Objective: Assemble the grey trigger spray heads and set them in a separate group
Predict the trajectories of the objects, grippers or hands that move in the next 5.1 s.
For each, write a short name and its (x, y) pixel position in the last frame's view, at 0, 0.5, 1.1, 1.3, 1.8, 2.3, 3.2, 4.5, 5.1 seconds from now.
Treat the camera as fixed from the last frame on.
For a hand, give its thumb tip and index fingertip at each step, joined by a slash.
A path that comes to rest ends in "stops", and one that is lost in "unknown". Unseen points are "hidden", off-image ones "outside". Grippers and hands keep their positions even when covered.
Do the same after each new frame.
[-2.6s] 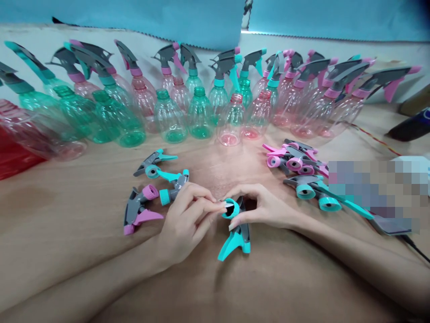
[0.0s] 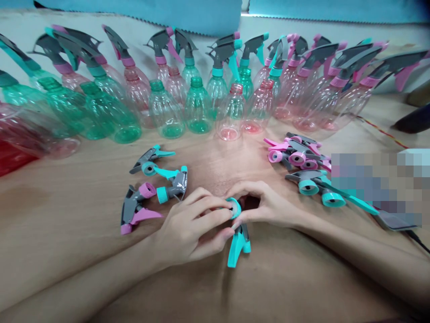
grey and teal spray head: (238, 231) (239, 233) (237, 229) (238, 229) (237, 228) (234, 217) (147, 183) (169, 170) (169, 170)
grey and pink spray head: (278, 150) (278, 150) (278, 150) (278, 150) (278, 150) (278, 150) (278, 150) (277, 151) (257, 179)
grey and pink spray head: (297, 154) (297, 154) (297, 154) (297, 154) (297, 154) (297, 154) (297, 154) hidden (274, 175)
left hand: (230, 228)/(236, 218) (230, 234)/(233, 222) (229, 234)/(236, 218) (230, 232)/(236, 217) (227, 227)/(231, 217) (219, 209)/(223, 197) (124, 169)/(134, 173) (245, 177)/(248, 174) (247, 203)/(252, 199)
right hand: (233, 230)/(224, 206) (234, 234)/(225, 209) (233, 230)/(224, 204) (232, 228)/(224, 205) (230, 225)/(221, 202) (231, 221)/(231, 192) (232, 206)/(229, 182) (270, 162)/(274, 139) (255, 194)/(244, 175)

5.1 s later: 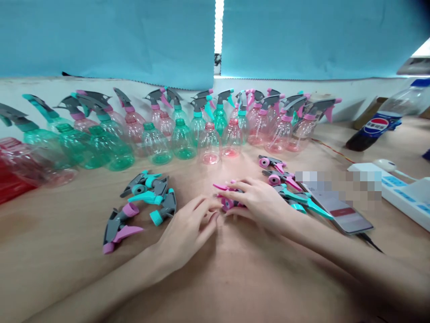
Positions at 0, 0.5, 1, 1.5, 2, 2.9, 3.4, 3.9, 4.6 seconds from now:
grey and pink spray head: (228, 196) (219, 205) (214, 216) (218, 229) (221, 225) (221, 229) stops
grey and pink spray head: (241, 192) (241, 206) (247, 202) (253, 198) stops
left hand: (216, 217)/(222, 213) (217, 221)/(220, 213) (209, 232)/(210, 219) (216, 247)/(213, 232) (204, 231)/(218, 222) (203, 233)/(218, 225) (206, 231)/(219, 225) (207, 229)/(216, 227) (208, 237)/(218, 235)
right hand: (227, 210)/(217, 194) (227, 219)/(223, 195) (223, 231)/(220, 201) (221, 233)/(212, 223) (221, 231)/(214, 218) (222, 232)/(210, 216) (220, 231)/(208, 216) (215, 236)/(210, 222) (215, 237)/(211, 226)

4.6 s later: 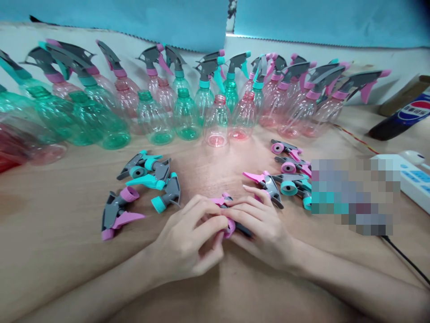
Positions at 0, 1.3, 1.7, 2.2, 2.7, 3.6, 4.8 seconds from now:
left hand: (217, 229)/(229, 229) (221, 232)/(229, 236) (226, 241)/(230, 236) (226, 249)/(233, 236) (235, 253)/(235, 236) (231, 250)/(235, 237) (228, 242)/(231, 235)
right hand: (225, 229)/(220, 217) (228, 234)/(226, 217) (232, 231)/(228, 216) (231, 233)/(228, 217) (231, 230)/(227, 217) (230, 238)/(225, 221) (228, 244)/(224, 227)

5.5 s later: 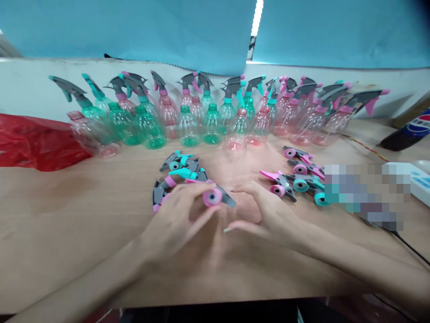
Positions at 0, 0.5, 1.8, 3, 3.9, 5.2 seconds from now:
grey and pink spray head: (215, 196) (171, 182) (169, 178) stops
grey and pink spray head: (282, 184) (280, 182) (253, 187) (253, 191) (254, 191) (259, 200)
left hand: (214, 206)/(213, 188) (178, 194)/(174, 175) (262, 193)/(268, 186) (253, 185)/(262, 188) (256, 190)/(260, 192) (261, 199)/(268, 196)
right hand: (232, 228)/(233, 192) (267, 193)/(268, 177) (265, 196)/(257, 183) (263, 196)/(257, 182) (262, 196)/(254, 185) (265, 204)/(259, 187)

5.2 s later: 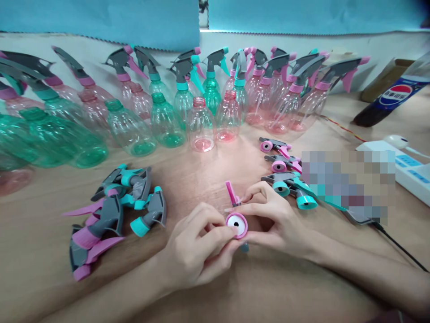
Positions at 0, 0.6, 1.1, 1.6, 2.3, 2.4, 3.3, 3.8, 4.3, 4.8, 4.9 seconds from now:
grey and pink spray head: (236, 219) (236, 221) (237, 217) (238, 213) (236, 221) (236, 222) (237, 218) (196, 229) (139, 207) (138, 190) (138, 190)
left hand: (231, 241)/(240, 236) (235, 250)/(241, 241) (244, 261)/(245, 235) (238, 247)/(242, 224) (239, 257)/(248, 249) (238, 258)/(246, 253) (237, 257)/(241, 238) (158, 277)/(172, 269) outside (108, 308)/(144, 297) (146, 295)/(175, 292)
right hand: (239, 240)/(229, 215) (239, 241)/(229, 216) (241, 236)/(231, 213) (242, 231)/(230, 210) (240, 246)/(228, 225) (241, 248)/(228, 226) (242, 237)/(230, 217) (188, 271)/(180, 240) (102, 249)/(111, 222) (205, 222)/(204, 193) (238, 209)/(237, 187)

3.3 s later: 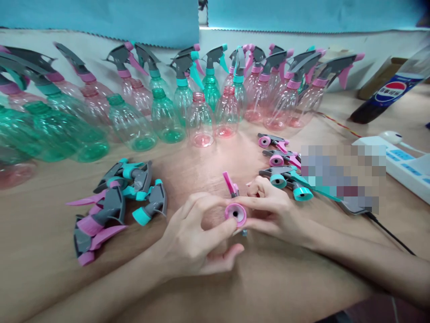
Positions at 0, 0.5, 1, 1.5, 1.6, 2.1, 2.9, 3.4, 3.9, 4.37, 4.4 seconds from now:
grey and pink spray head: (234, 208) (195, 218) (139, 198) (138, 182) stops
grey and teal spray head: (281, 176) (281, 176) (281, 176) (281, 176) (280, 176) (278, 178) (238, 187) (243, 192) (242, 195) stops
grey and pink spray head: (272, 142) (272, 142) (272, 142) (272, 142) (272, 142) (272, 142) (272, 142) (270, 142) (240, 166) stops
grey and pink spray head: (283, 159) (283, 159) (283, 159) (283, 159) (283, 159) (283, 159) (283, 159) (283, 159) (284, 173) (268, 169) (264, 168)
grey and teal spray head: (304, 187) (304, 187) (304, 187) (304, 187) (304, 187) (304, 187) (304, 187) (304, 187) (303, 194) (283, 186) (280, 184)
left hand: (233, 242)/(237, 224) (158, 259)/(171, 250) (42, 306)/(52, 302) (111, 287)/(144, 279) (147, 276)/(174, 274) (244, 216)/(246, 218) (232, 188)/(235, 186) (229, 195)/(233, 193) (229, 193)/(235, 193) (227, 197)/(233, 196) (226, 198)/(232, 196)
right hand: (238, 225)/(227, 206) (187, 252)/(179, 224) (104, 234)/(113, 210) (203, 211)/(202, 183) (235, 198)/(234, 179) (283, 187)/(273, 172) (240, 195)/(236, 181) (264, 149)/(263, 135) (279, 192)/(271, 156) (267, 194)/(261, 164) (264, 193)/(257, 164)

